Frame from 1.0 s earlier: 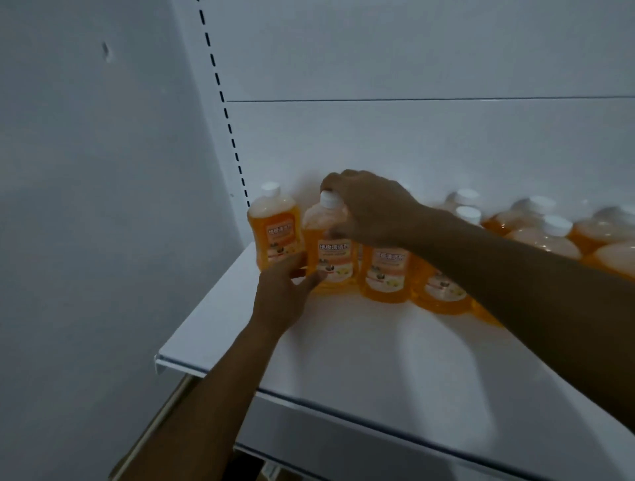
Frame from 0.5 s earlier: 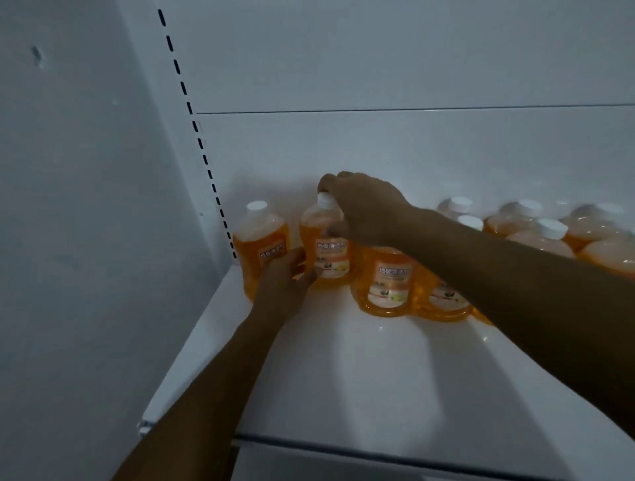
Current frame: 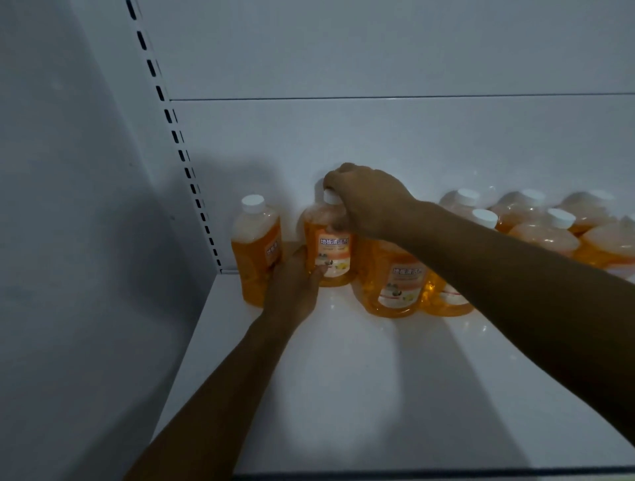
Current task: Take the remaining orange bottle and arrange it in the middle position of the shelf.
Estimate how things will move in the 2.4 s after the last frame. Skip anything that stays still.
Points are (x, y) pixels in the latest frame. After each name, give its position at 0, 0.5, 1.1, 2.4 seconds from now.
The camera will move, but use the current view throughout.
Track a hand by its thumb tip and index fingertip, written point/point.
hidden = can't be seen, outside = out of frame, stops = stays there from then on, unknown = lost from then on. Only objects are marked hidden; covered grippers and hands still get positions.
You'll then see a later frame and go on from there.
orange bottle with white cap: (258, 252) (258, 252) (264, 262) (332, 265)
left hand: (324, 260)/(318, 245) (305, 287)/(301, 278) (265, 295)/(251, 275) (324, 295)/(317, 278)
right hand: (326, 224)/(325, 185) (300, 223)/(290, 171) (263, 260)/(250, 206) (326, 250)/(324, 198)

